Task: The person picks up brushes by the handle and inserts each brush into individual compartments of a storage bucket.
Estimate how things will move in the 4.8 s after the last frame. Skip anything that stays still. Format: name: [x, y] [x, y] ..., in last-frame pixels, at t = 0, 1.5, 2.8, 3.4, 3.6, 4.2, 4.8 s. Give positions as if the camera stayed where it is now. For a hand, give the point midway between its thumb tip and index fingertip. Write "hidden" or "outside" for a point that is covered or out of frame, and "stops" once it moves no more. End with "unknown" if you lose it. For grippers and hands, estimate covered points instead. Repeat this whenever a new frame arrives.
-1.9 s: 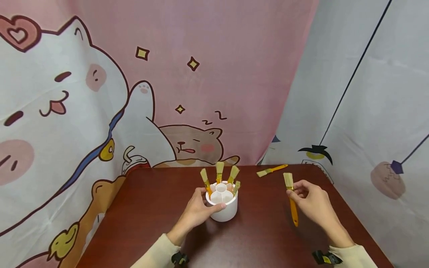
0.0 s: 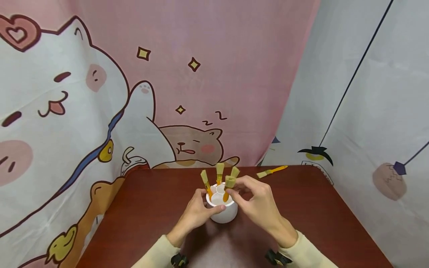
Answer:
orange-handled paintbrush: [228, 189] [215, 198] [211, 199] stops
right hand: [233, 190] [221, 202] [232, 196] [255, 182] [263, 178] [281, 175] [282, 174]

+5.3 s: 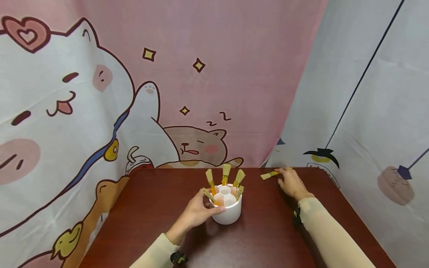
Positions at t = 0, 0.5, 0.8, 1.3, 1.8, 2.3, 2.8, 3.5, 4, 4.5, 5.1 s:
orange-handled paintbrush: [276, 173] [275, 173] [277, 176] [276, 182] [276, 183] [275, 181] [275, 179] [271, 183] [267, 184] [261, 187] [251, 191]
right hand: [282, 175] [281, 177] [282, 179] [281, 182] [280, 183] [280, 181] [280, 178] [275, 179] [273, 181] [266, 186] [259, 192]

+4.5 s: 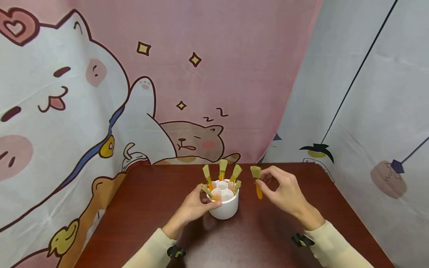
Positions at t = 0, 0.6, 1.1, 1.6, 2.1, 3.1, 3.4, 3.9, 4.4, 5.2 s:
orange-handled paintbrush: [257, 182] [248, 187] [239, 188] [235, 192] [233, 194] [230, 196] [228, 196] stops
right hand: [263, 182] [256, 187] [247, 189] [242, 194] [239, 197] [235, 199] stops

